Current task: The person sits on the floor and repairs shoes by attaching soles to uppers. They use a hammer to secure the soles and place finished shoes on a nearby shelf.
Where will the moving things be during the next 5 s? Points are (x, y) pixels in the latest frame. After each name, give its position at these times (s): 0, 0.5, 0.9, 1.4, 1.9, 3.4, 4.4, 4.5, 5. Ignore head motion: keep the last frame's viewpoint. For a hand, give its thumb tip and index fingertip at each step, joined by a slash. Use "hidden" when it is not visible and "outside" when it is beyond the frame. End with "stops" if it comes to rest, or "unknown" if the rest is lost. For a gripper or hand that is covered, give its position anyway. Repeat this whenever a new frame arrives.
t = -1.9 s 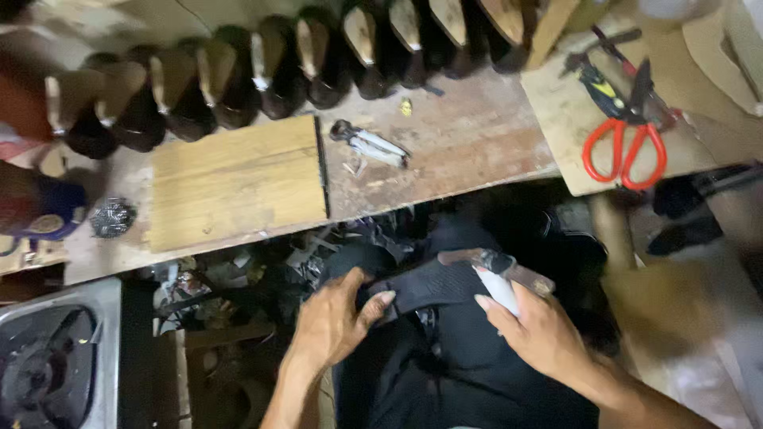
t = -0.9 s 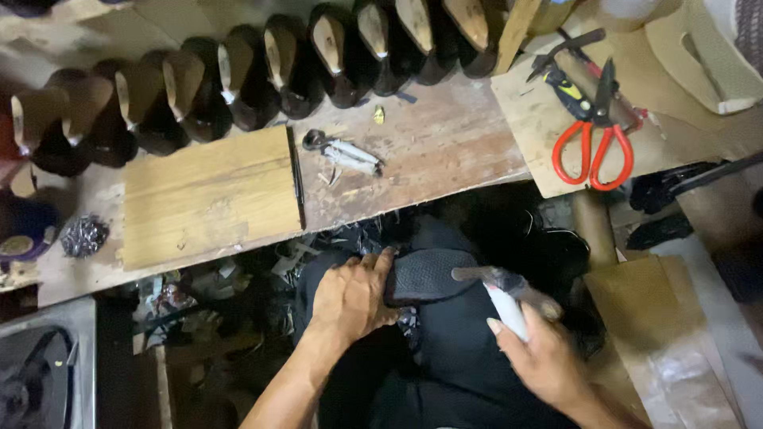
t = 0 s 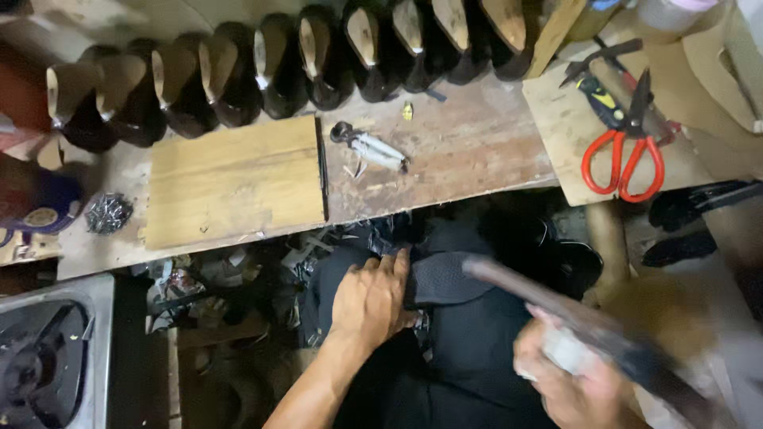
hammer with white-wrapped handle: (575, 349) (678, 365) (655, 338) (562, 336) (514, 291) (479, 140) (475, 153) (476, 154) (523, 324)
dark brown shoe with black sole on a wooden last: (427, 280) (429, 280) (429, 281) (429, 277) (414, 278) (408, 256) (422, 350) (427, 347) (431, 343)
left hand: (414, 318)/(400, 244) (415, 322)/(402, 253) (413, 321)/(397, 256) (414, 318)/(400, 249) (382, 318)/(350, 267) (369, 268)/(350, 253) (426, 304)/(419, 272) (431, 279)/(433, 266) (429, 270)/(435, 271)
right hand: (520, 357)/(513, 344) (629, 362)/(606, 336) (611, 342)/(610, 311) (528, 345)/(531, 331) (509, 325)/(515, 300) (483, 160)/(490, 129) (483, 188)/(487, 156) (480, 172)/(481, 139) (504, 300)/(490, 274)

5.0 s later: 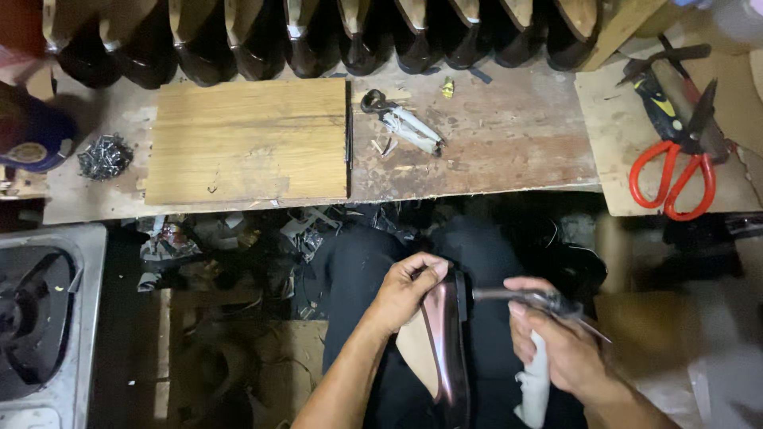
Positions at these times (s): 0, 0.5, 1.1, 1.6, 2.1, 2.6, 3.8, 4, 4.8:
hammer with white-wrapped handle: (539, 340) (528, 330) (558, 167) (570, 178) stops
dark brown shoe with black sole on a wooden last: (436, 343) (432, 332) (430, 353) (437, 324) (463, 334) (459, 340) (479, 360) stops
left hand: (444, 268)/(449, 270) (449, 265)/(447, 268) (449, 309)/(443, 282) (341, 273)/(354, 257) (440, 381)/(445, 342) (437, 398)/(433, 351) (458, 416)/(443, 355) (455, 417)/(441, 357) (454, 419)/(439, 360)
right hand: (521, 311)/(508, 282) (492, 304)/(485, 289) (541, 177)/(545, 135) (486, 348)/(473, 285) (483, 358)/(502, 292) (482, 362)/(496, 296) (509, 299)/(513, 285) (534, 325)/(525, 292) (525, 324)/(526, 298)

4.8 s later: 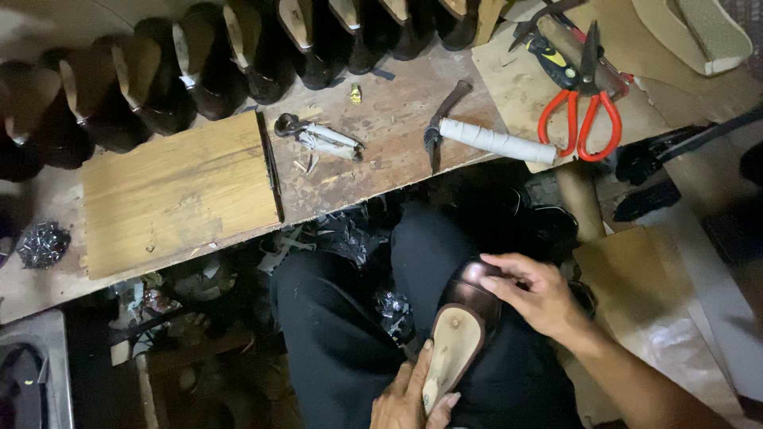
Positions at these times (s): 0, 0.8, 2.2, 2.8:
dark brown shoe with black sole on a wooden last: (458, 336) (447, 330) (446, 330) (424, 331)
left hand: (449, 396)/(423, 343) (439, 390)/(415, 337) (435, 393)/(415, 338) (424, 387)/(413, 339)
right hand: (490, 285)/(486, 260) (482, 281)/(477, 259) (477, 258)/(481, 256) (442, 341)/(459, 261)

